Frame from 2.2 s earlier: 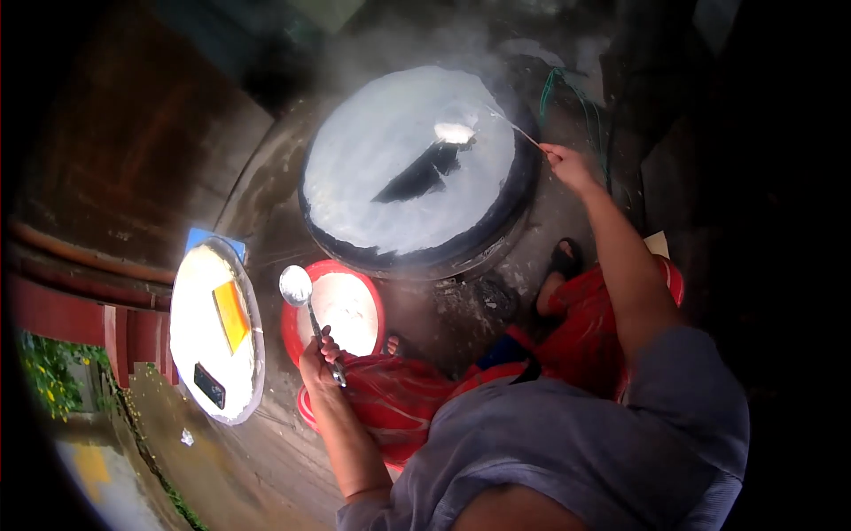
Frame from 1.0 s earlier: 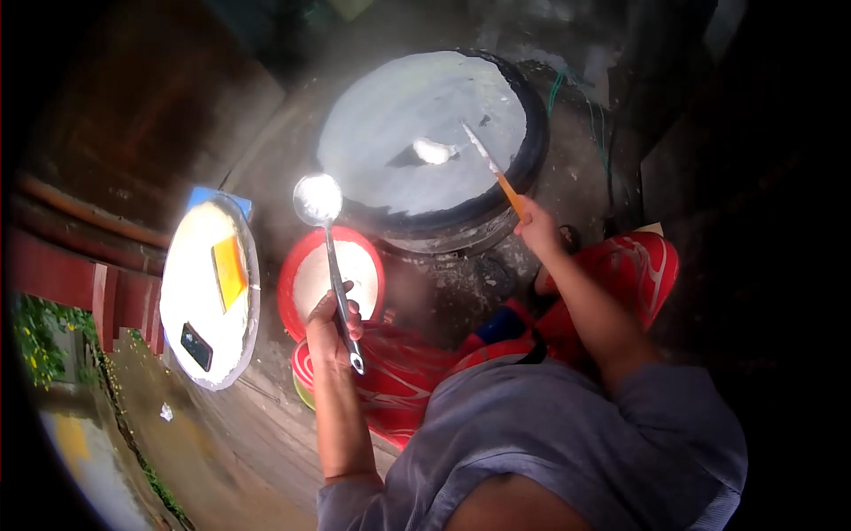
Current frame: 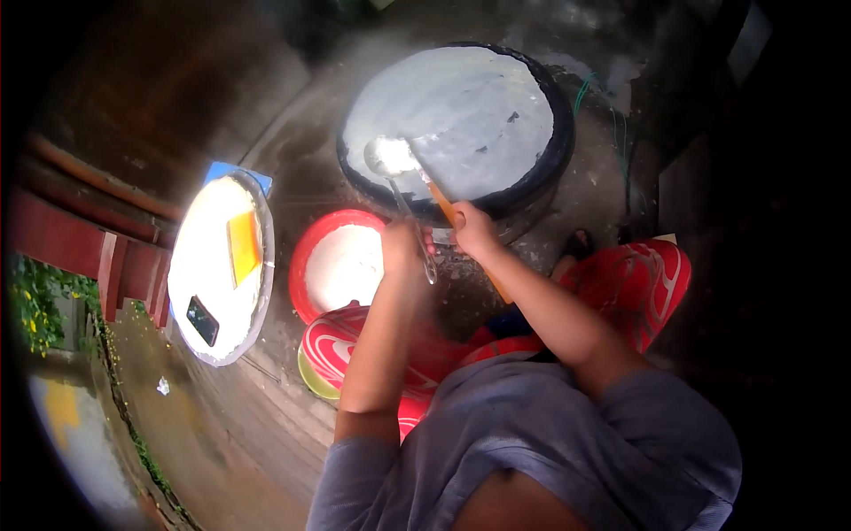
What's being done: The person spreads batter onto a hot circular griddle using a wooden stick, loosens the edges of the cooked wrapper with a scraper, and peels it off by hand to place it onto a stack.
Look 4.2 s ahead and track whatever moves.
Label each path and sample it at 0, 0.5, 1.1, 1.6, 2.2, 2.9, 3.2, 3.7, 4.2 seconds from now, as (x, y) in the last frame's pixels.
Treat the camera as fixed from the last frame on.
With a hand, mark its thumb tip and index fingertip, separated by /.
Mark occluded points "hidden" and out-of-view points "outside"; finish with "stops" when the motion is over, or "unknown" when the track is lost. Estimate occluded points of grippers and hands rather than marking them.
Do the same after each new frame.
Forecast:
wooden spreading stick: (443, 203) (435, 248) (547, 172) (544, 174) (502, 195) (552, 166) (554, 176) (565, 169) (513, 190)
metal ladle: (404, 210) (312, 225) (332, 290) (347, 291) stops
left hand: (412, 218)/(421, 222) (297, 250)/(322, 237) (317, 318)/(329, 313) (324, 323)/(335, 315) (330, 335)/(340, 328) (332, 353)/(340, 344) (329, 362)/(338, 352) (325, 358)/(327, 348) (316, 353)/(311, 347)
right hand: (457, 220)/(454, 213) (458, 256)/(447, 240) (555, 197)/(554, 179) (556, 205)/(551, 187) (527, 224)/(517, 202) (570, 195)/(564, 179) (575, 205)/(567, 191) (582, 208)/(579, 188) (528, 225)/(521, 195)

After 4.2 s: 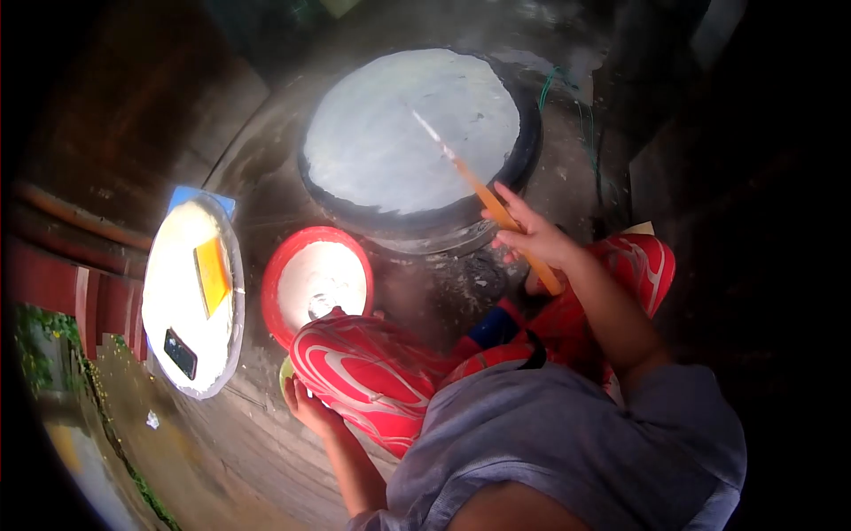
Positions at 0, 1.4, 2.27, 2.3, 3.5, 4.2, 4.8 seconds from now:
wooden spreading stick: (484, 195) (463, 137) (540, 178) (542, 179) (357, 238) (309, 341) (313, 336)
left hand: (297, 380)/(291, 374) (305, 385)/(282, 373) (302, 392)/(285, 377) (302, 392)/(285, 377) (321, 384)/(305, 384) (348, 410)/(353, 410) (336, 404)/(342, 404)
right hand: (502, 231)/(492, 200) (481, 170)/(478, 157) (574, 234)/(568, 212) (580, 238)/(574, 215) (427, 261)/(409, 237) (301, 340)/(296, 340) (309, 322)/(302, 333)

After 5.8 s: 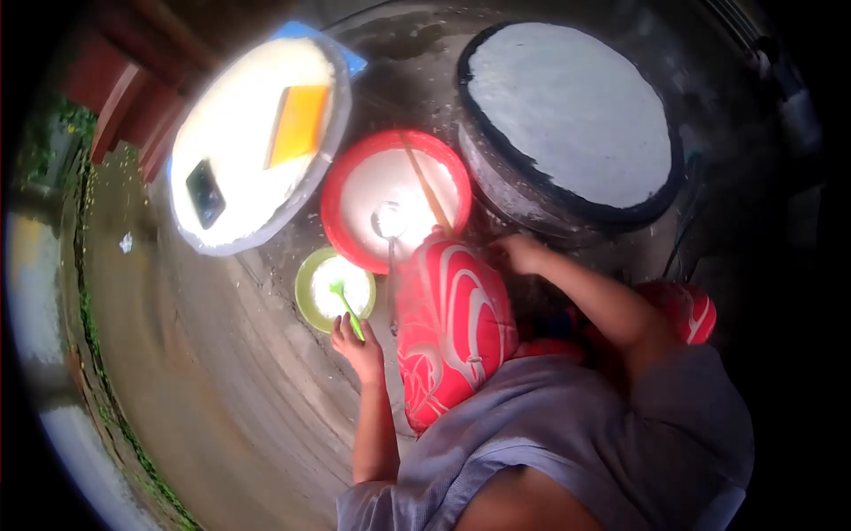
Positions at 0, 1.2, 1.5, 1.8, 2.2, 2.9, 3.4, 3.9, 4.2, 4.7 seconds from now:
left hand: (364, 324)/(347, 314) (479, 264)/(442, 228) (464, 253)/(422, 221) (526, 261)/(485, 223) (508, 258)/(479, 225) (471, 257)/(448, 227) (458, 255)/(436, 227) (405, 248)/(390, 219) (401, 244)/(382, 222) (411, 243)/(395, 218)
right hand: (493, 261)/(488, 248) (615, 301)/(613, 294) (626, 318)/(645, 299) (635, 298)/(634, 297) (606, 299)/(626, 292) (628, 285)/(625, 286) (630, 278)/(622, 279) (671, 303)/(658, 297) (682, 324)/(676, 317) (696, 263)/(690, 250)

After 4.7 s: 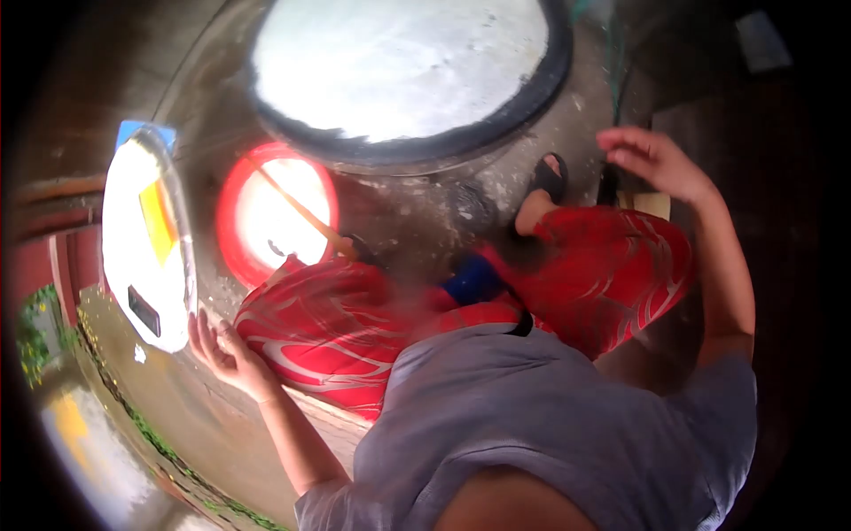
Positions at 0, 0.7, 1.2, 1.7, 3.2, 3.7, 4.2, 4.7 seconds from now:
yellow scraper: (158, 222) (155, 220) (132, 228) (316, 215) outside outside (339, 190) (587, 25)
left hand: (220, 326)/(201, 311) (166, 246)/(151, 250) (128, 264)/(127, 266) (272, 265)/(247, 225) (228, 246)/(212, 236) (222, 236)/(216, 239) (221, 304)/(203, 288) (235, 319)/(214, 301)
right hand: (619, 157)/(604, 139) (425, 285)/(415, 272) (426, 271)/(417, 260) (363, 197)/(361, 175) outside outside (323, 215)/(326, 215) (590, 22)/(606, 19)

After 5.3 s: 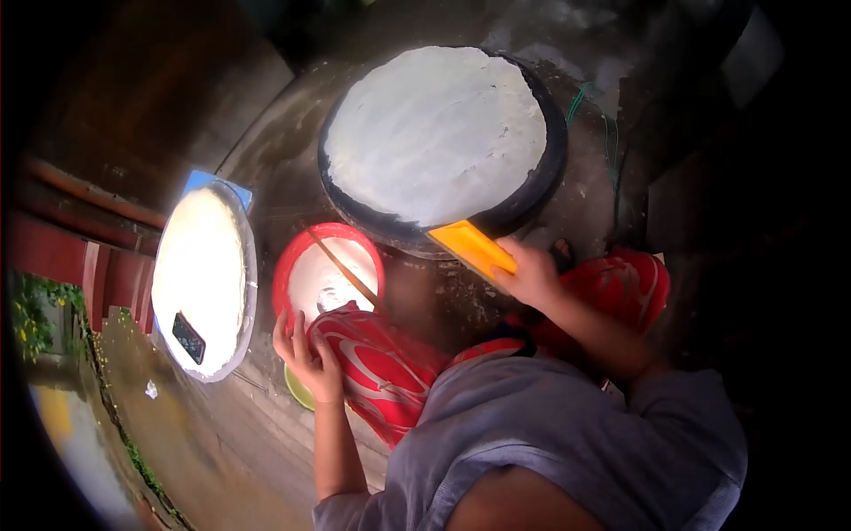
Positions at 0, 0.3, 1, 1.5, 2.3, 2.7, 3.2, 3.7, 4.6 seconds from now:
yellow scraper: (471, 250) (433, 245) (446, 221) (427, 162) (489, 253) (503, 238) (464, 173) (259, 115) (262, 294)
thin round white wrapper: (436, 134) (436, 134) (433, 127) (433, 97) (427, 124) (430, 149) (368, 157) (242, 212) (202, 282)
left hand: (311, 333)/(298, 313) (316, 282)/(306, 261) (413, 195)/(411, 193) (393, 121)/(394, 116) (380, 191)/(386, 172) (398, 237)/(363, 221) (269, 159)/(265, 156) (138, 273)/(138, 268) (200, 368)/(192, 354)
right hand: (497, 268)/(497, 247) (466, 247)/(452, 241) (477, 227)/(464, 218) (456, 165)/(450, 163) (522, 258)/(511, 242) (548, 225)/(529, 210) (436, 109)/(433, 60) (213, 83)/(215, 81) (232, 270)/(227, 274)

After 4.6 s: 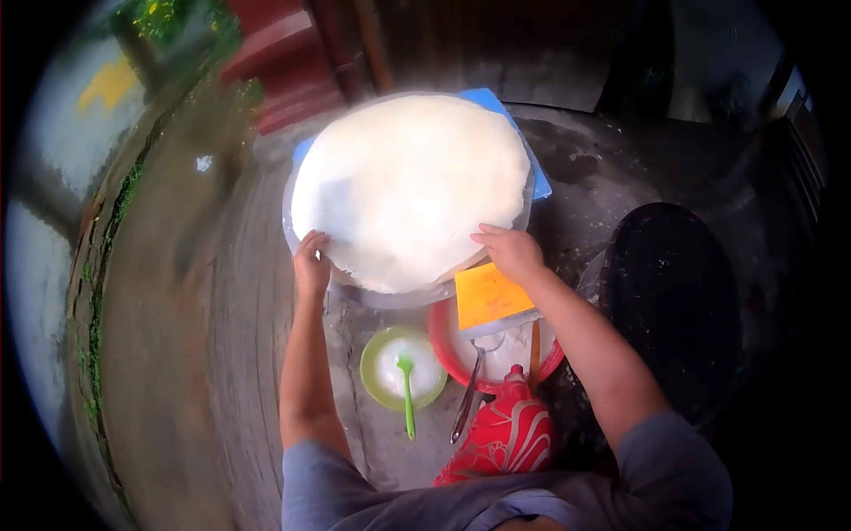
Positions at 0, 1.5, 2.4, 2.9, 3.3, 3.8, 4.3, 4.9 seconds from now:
yellow scraper: (495, 297) (457, 269) (489, 298) (467, 308) (483, 300) (477, 304) (473, 218) (467, 217)
black smartphone: (351, 230) (351, 230) (297, 307) (297, 323) (315, 283) (343, 228) (347, 231) (352, 233)
left hand: (317, 258)/(326, 239) (274, 201)/(284, 200) (318, 333)/(289, 327) (321, 351)/(287, 344) (336, 316)/(296, 301) (360, 258)/(317, 246) (389, 285)/(362, 262) (425, 413)/(420, 393)
right hand: (491, 242)/(477, 237) (451, 210)/(449, 203) (484, 245)/(474, 236) (459, 254)/(447, 247) (480, 249)/(466, 239) (473, 257)/(453, 244) (491, 200)/(488, 209) (522, 382)/(528, 384)

